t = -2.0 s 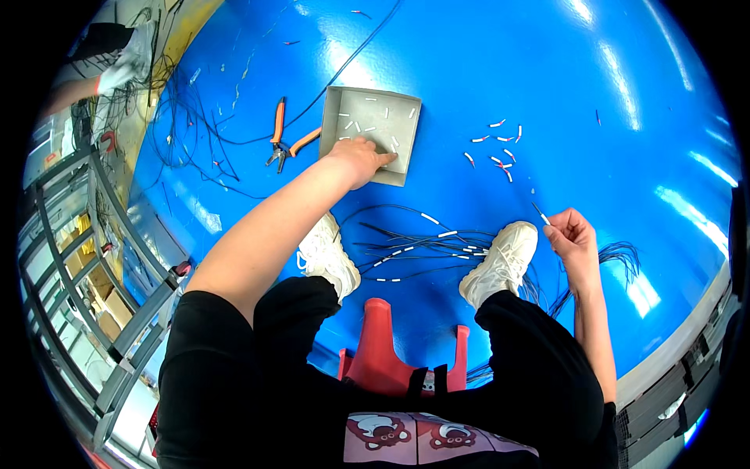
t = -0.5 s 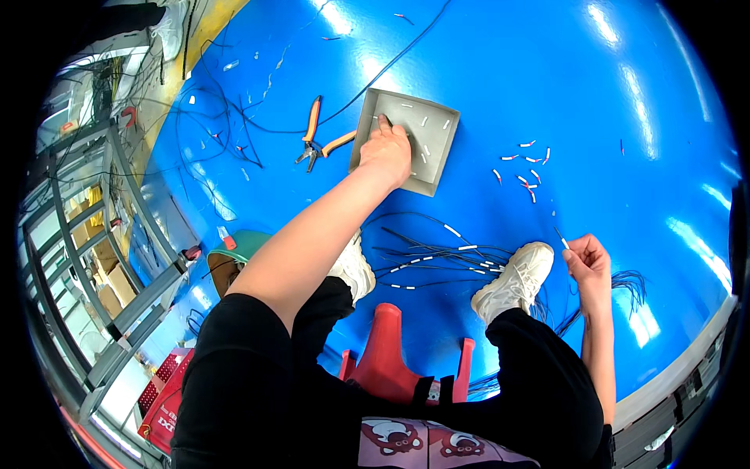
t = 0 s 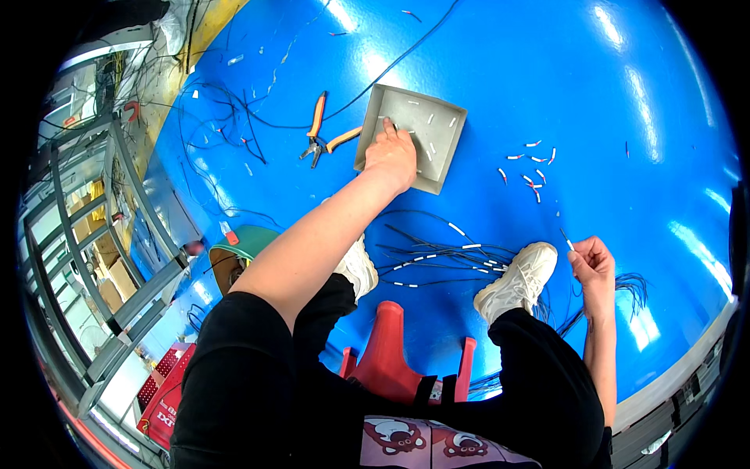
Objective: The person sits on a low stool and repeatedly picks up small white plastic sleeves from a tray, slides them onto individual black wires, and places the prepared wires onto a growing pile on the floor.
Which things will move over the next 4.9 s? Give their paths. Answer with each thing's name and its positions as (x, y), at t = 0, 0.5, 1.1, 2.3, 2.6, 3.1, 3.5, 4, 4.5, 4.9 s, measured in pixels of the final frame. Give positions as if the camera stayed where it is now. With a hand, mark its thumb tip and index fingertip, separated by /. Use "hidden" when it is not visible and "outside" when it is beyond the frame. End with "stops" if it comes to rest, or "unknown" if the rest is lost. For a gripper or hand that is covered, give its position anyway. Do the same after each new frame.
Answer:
black wire: (564, 234) (564, 235) (563, 234) (563, 236) (573, 237) (687, 304) (710, 332) (702, 327) stops
white plastic sleeve: hidden hidden hidden hidden (421, 113) (531, 186) (567, 229) (572, 233) (571, 237) (573, 244)
left hand: (395, 162)/(393, 138) (393, 169)/(391, 148) (405, 172)/(406, 149) (408, 150)/(412, 138) (408, 127)/(409, 124) (528, 181)/(529, 173) (566, 221)/(566, 218) (574, 234)/(574, 226) (571, 238)/(572, 233) (571, 242)/(572, 238)
right hand: (570, 250)/(574, 252) (570, 251)/(574, 253) (570, 251)/(573, 252) (569, 254)/(572, 253) (568, 255)/(571, 257) (571, 251)/(572, 250) (574, 260)/(576, 259) (580, 262)/(581, 262) stops

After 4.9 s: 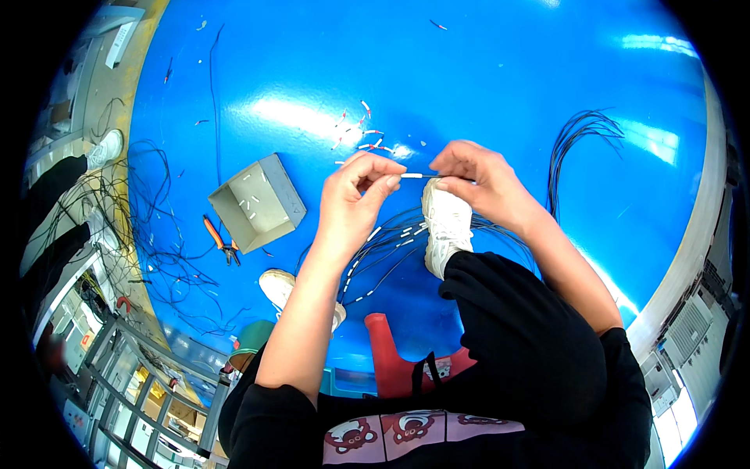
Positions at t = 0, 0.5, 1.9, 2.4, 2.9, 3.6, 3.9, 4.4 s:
black wire: (429, 176) (400, 191) (437, 213) (363, 221) (363, 221) (363, 221) (363, 221) hidden
black wire: hidden hidden hidden (555, 156) (544, 192) (457, 101) (475, 97) (439, 148)
white plastic sleeve: hidden hidden hidden hidden hidden (362, 147) (378, 140) (428, 189)
left hand: (397, 178)/(399, 172) (396, 191)/(400, 185) (302, 237)/(304, 232) (337, 255)/(328, 248) (449, 204)/(451, 189) (466, 184)/(473, 183) (386, 155)/(389, 150) (422, 180)/(423, 172)
right hand: (437, 185)/(441, 182) (435, 199)/(436, 189) (477, 210)/(471, 209) (543, 169)/(550, 167) (531, 180)/(531, 176) (451, 117)/(433, 109) (475, 112)/(452, 110) (428, 173)/(435, 181)

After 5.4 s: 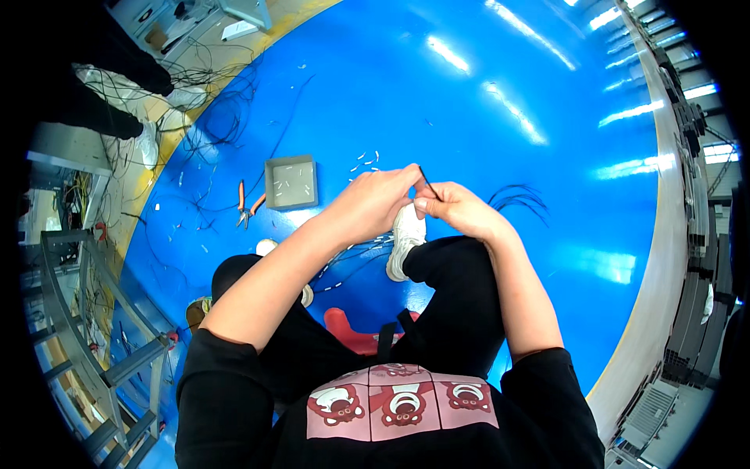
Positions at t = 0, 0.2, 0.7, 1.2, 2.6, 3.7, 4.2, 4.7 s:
black wire: (431, 188) (426, 172) (446, 159) (446, 137) (420, 147) (419, 154) (434, 163) (414, 171)
white plastic sleeve: (414, 200) (413, 188) (420, 162) (408, 146) (406, 141) (406, 147) (406, 159) (374, 159)
short wire offcut: (410, 197) hidden hidden hidden hidden hidden (333, 132) (333, 132)
left hand: (409, 199)/(414, 187) (382, 175)/(392, 163) (406, 155)/(414, 148) (403, 146)/(403, 144) (403, 139)/(401, 136) (403, 143)/(406, 144) (422, 151)/(420, 152) (407, 164)/(408, 166)
right hand: (414, 203)/(419, 217) (417, 193)/(424, 204) (423, 163)/(415, 180) (446, 144)/(431, 163) (427, 156)/(421, 149) (427, 162)/(421, 157) (439, 167)/(434, 168) (416, 171)/(418, 174)

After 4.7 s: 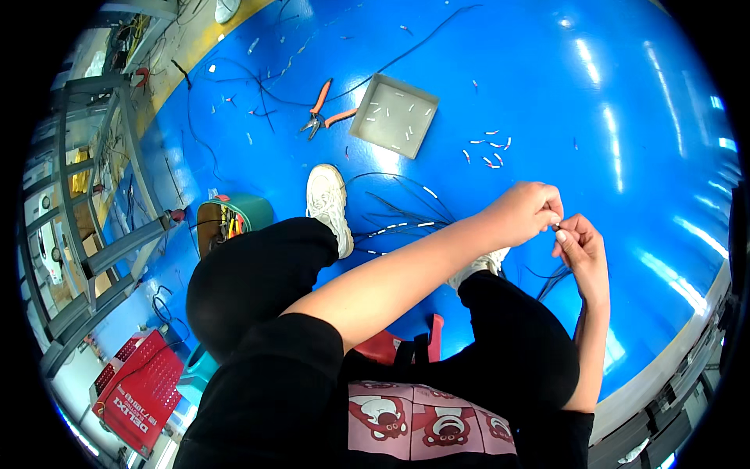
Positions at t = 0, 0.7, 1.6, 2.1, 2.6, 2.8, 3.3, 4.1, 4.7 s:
black wire: (557, 229) (521, 198) (503, 189) (506, 183) (510, 187) (509, 183) (525, 178) (524, 182) (529, 188)
white plastic sleeve: (552, 224) (519, 200) (512, 201) (506, 200) (510, 204) (505, 200) stops
white plastic sleeve: hidden hidden hidden hidden hidden (366, 110) (480, 169) (486, 180) (492, 191)
left hand: (557, 216)/(555, 217) (510, 191)/(507, 190) (371, 126)/(370, 121) (366, 116)/(365, 114) (362, 116)/(361, 115) (378, 114)/(379, 114) (513, 163)/(515, 162) (519, 169)/(520, 171) (524, 179)/(522, 181)
right hand: (559, 230)/(557, 234) (522, 203)/(526, 205) (515, 200)/(518, 204) (520, 196)/(520, 201) (523, 199)/(524, 206) (523, 199)/(523, 205) (536, 195)/(533, 199) (532, 195)/(531, 200) (536, 194)/(538, 192)

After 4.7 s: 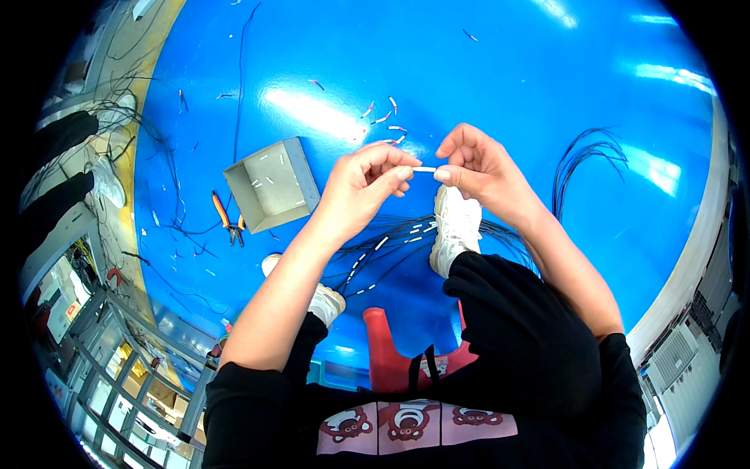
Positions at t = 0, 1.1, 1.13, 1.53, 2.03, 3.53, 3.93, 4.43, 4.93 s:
black wire: (424, 169) (400, 146) (398, 146) (382, 165) (413, 201) hidden hidden hidden hidden
black wire: hidden hidden hidden hidden hidden (449, 124) (419, 140) (461, 97) (462, 107)
black wire: hidden hidden hidden hidden hidden (474, 164) (523, 117) stops
white plastic sleeve: (430, 170) (441, 174) (441, 174) (444, 175) (391, 205) hidden hidden hidden hidden
white plastic sleeve: (418, 169) (431, 170) (431, 170) (435, 171) (352, 216) hidden hidden hidden hidden
white plastic sleeve: hidden hidden hidden hidden hidden (395, 101) (395, 101) (395, 101) (386, 82)
left hand: (407, 166)/(412, 166) (351, 135)/(352, 130) (351, 137)/(352, 132) (292, 168)/(287, 166) (296, 249)/(300, 238) (467, 139)/(461, 140) (440, 150)/(444, 157) (439, 157)/(440, 148) (388, 100)/(391, 96)
right hand: (434, 172)/(441, 161) (433, 155)/(430, 170) (433, 154)/(430, 169) (456, 183)/(451, 175) (475, 197)/(471, 196) (477, 192)/(479, 196) (506, 151)/(512, 139) (466, 113)/(446, 109) (469, 118)/(457, 120)

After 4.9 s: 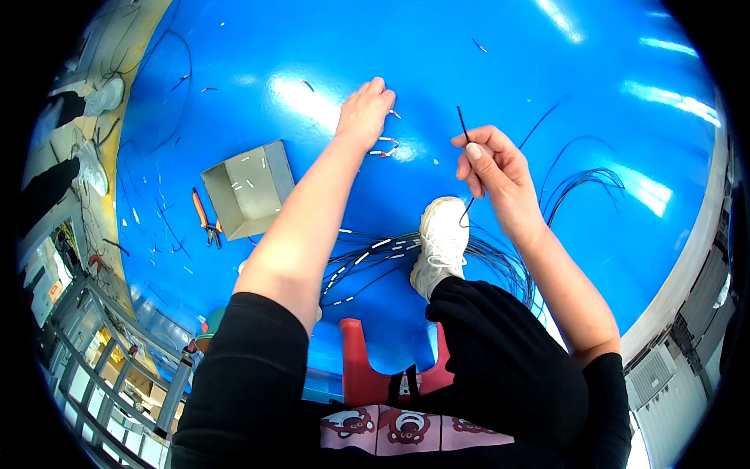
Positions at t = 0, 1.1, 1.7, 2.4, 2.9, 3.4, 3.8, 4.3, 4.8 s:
black wire: (465, 131) (445, 140) (426, 153) (400, 172) (397, 177) (413, 186) (414, 204) (412, 208) (406, 214)
white plastic sleeve: (384, 89) (418, 183) (377, 161) (366, 168) (371, 176) (365, 197) (372, 219) (368, 223) (365, 227)
short wire offcut: hidden (428, 169) (439, 117) stops
left hand: (385, 107)/(389, 103) (419, 185)/(410, 186) (365, 152)/(372, 148) (354, 162)/(361, 159) (367, 172)/(379, 162) (383, 183)/(393, 180) (392, 206)/(396, 201) (396, 213)/(391, 208) (389, 217)/(385, 212)
right hand: (472, 145)/(458, 145) (431, 164)/(447, 166) (440, 150)/(425, 140) (421, 185)/(419, 180) (420, 188)/(418, 182) (429, 196)/(423, 187) (425, 209)/(423, 206) (419, 211)/(421, 209) (414, 218)/(417, 217)

